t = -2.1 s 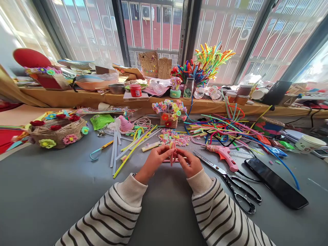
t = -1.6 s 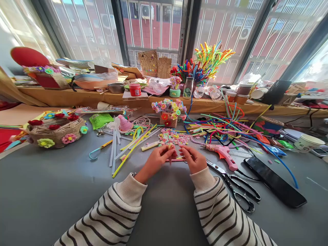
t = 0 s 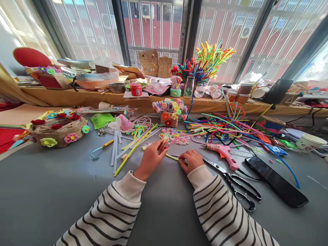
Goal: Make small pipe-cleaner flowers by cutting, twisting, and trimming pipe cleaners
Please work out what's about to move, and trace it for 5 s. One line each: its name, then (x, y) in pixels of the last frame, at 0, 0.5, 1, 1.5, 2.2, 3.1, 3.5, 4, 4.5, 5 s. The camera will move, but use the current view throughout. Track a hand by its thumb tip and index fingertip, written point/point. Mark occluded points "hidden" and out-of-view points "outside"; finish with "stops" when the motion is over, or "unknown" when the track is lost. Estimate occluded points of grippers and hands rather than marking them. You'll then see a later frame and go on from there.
bunch of folded pink and yellow pipe cleaners: (163, 144) (161, 145) (163, 141) (169, 150) (171, 150) (174, 152) (174, 154) (173, 153) (172, 152) (172, 151)
short yellow pipe cleaner: (173, 158) (174, 155) (172, 153) (177, 152) (177, 161) (179, 157) (182, 158) (181, 159) (180, 160) (182, 156)
left hand: (167, 149)/(167, 144) (167, 149)/(165, 144) (167, 145)/(168, 146) (175, 156)/(174, 153) (178, 157)/(177, 153) (181, 161)/(180, 154) (181, 165)/(181, 156) (180, 160)/(179, 155) (180, 159)/(178, 153) (181, 162)/(176, 152)
right hand: (181, 161)/(181, 160) (187, 154)/(183, 153) (187, 152)/(182, 152) (183, 152)/(183, 153) (179, 154)/(181, 155) (184, 151)/(184, 151) (187, 150)/(187, 151) (187, 150)/(188, 151) (186, 150)/(187, 151) (189, 149)/(190, 150)

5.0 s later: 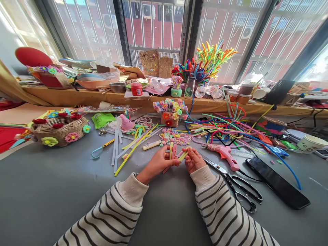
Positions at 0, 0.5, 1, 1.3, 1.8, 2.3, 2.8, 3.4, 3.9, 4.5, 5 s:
bunch of folded pink and yellow pipe cleaners: (172, 151) (173, 152) (174, 152) (172, 151) (173, 150) (173, 149) (175, 149) (181, 151) (180, 156) (175, 155) (178, 156)
short yellow pipe cleaner: (183, 156) (184, 156) (184, 159) (185, 153) (184, 153) (184, 151) (181, 159) (187, 160) (186, 170) (183, 166) (182, 162)
left hand: (181, 162)/(176, 152) (180, 162)/(177, 154) (183, 165)/(179, 155) (180, 161)/(176, 153) (179, 158)/(176, 154) (174, 152)/(177, 151) (175, 158)/(181, 147) (172, 150)/(174, 150) (179, 160)/(179, 159) (175, 152)/(174, 152) (180, 158)/(180, 157)
right hand: (189, 149)/(190, 150) (190, 146)/(189, 146) (190, 147)/(190, 147) (193, 146)/(190, 145) (189, 149)/(190, 149) (189, 150)/(189, 148) (184, 151)/(186, 148) (188, 150)/(188, 149) (181, 156)/(180, 155) (179, 156)/(180, 152) (181, 155)/(183, 152)

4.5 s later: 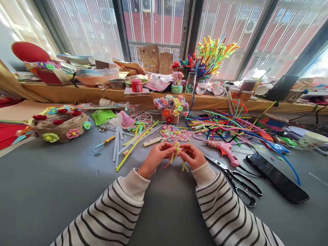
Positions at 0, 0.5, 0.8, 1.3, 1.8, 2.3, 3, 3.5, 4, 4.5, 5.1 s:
bunch of folded pink and yellow pipe cleaners: (176, 151) (179, 152) (178, 154) (179, 156) (180, 157) (181, 159) (177, 154) (178, 155) stops
short yellow pipe cleaner: (183, 162) (183, 158) (183, 160) (188, 153) (183, 152) (182, 163) hidden hidden hidden hidden hidden
left hand: (176, 149)/(175, 149) (180, 154)/(180, 153) (181, 156)/(180, 154) (181, 155)/(181, 153) (182, 156)/(183, 158) (183, 158)/(184, 160) (180, 151)/(178, 155) (176, 148)/(175, 147) (180, 153)/(180, 153) (182, 154)/(183, 155) (184, 157)/(184, 159)
right hand: (180, 153)/(180, 148) (182, 151)/(184, 148) (181, 152)/(182, 150) (189, 147)/(190, 143) (186, 148)/(186, 148) (181, 151)/(183, 152) (184, 150)/(184, 149) stops

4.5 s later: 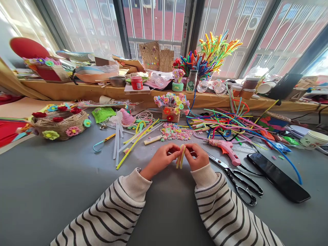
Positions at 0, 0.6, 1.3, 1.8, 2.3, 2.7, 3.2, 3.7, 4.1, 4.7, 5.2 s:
bunch of folded pink and yellow pipe cleaners: (181, 156) (180, 154) (181, 152) (180, 152) (180, 152) (181, 149) (180, 148) (178, 153) (178, 151) (175, 153) (174, 154)

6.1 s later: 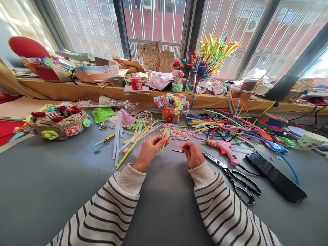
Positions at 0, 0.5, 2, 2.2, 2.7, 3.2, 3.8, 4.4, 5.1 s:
bunch of folded pink and yellow pipe cleaners: (165, 141) (168, 143) (176, 150) (176, 150) (175, 146) (176, 145) (177, 149) (177, 152) (178, 152)
short pink pipe cleaner: (179, 145) (180, 144) (180, 146) (178, 146) (178, 146) (178, 147) hidden hidden (183, 152)
left hand: (167, 139)/(169, 141) (173, 145)/(174, 146) (180, 150)/(180, 158) (180, 149)/(180, 161) (178, 146)/(179, 154) (177, 147)/(179, 152) (177, 151)/(176, 154) (178, 154)/(177, 153) (176, 152)/(176, 156)
right hand: (185, 148)/(182, 148) (185, 148)/(185, 147) (182, 151)/(176, 147) (182, 150)/(177, 146) (181, 150)/(180, 144) (180, 151)/(179, 143) (179, 153)/(173, 143) (181, 152)/(180, 154) (184, 151)/(179, 153)

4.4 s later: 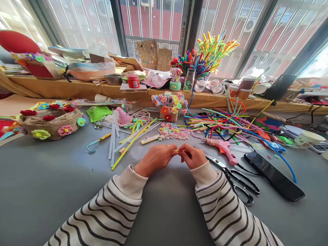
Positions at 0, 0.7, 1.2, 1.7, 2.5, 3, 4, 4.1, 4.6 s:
bunch of folded pink and yellow pipe cleaners: (175, 151) (176, 151) (182, 159) (179, 158) (175, 155) (175, 157) hidden hidden (179, 152)
short pink pipe cleaner: hidden (180, 152) (188, 161) (176, 158) (177, 155) (177, 156) (178, 151) (177, 151) (183, 152)
left hand: (177, 153)/(175, 153) (174, 151)/(174, 155) (178, 159)/(179, 162) (178, 154)/(173, 163) (176, 155)/(176, 155) (176, 153)/(170, 162) (174, 154)/(174, 155) (174, 153)/(174, 155) (176, 154)/(176, 154)
right hand: (179, 151)/(179, 153) (183, 150)/(177, 153) (184, 152)/(181, 164) (175, 160)/(180, 162) (175, 158)/(178, 159) (178, 158)/(177, 157) (179, 153)/(179, 154) (178, 153)/(179, 153) (185, 142)/(181, 153)

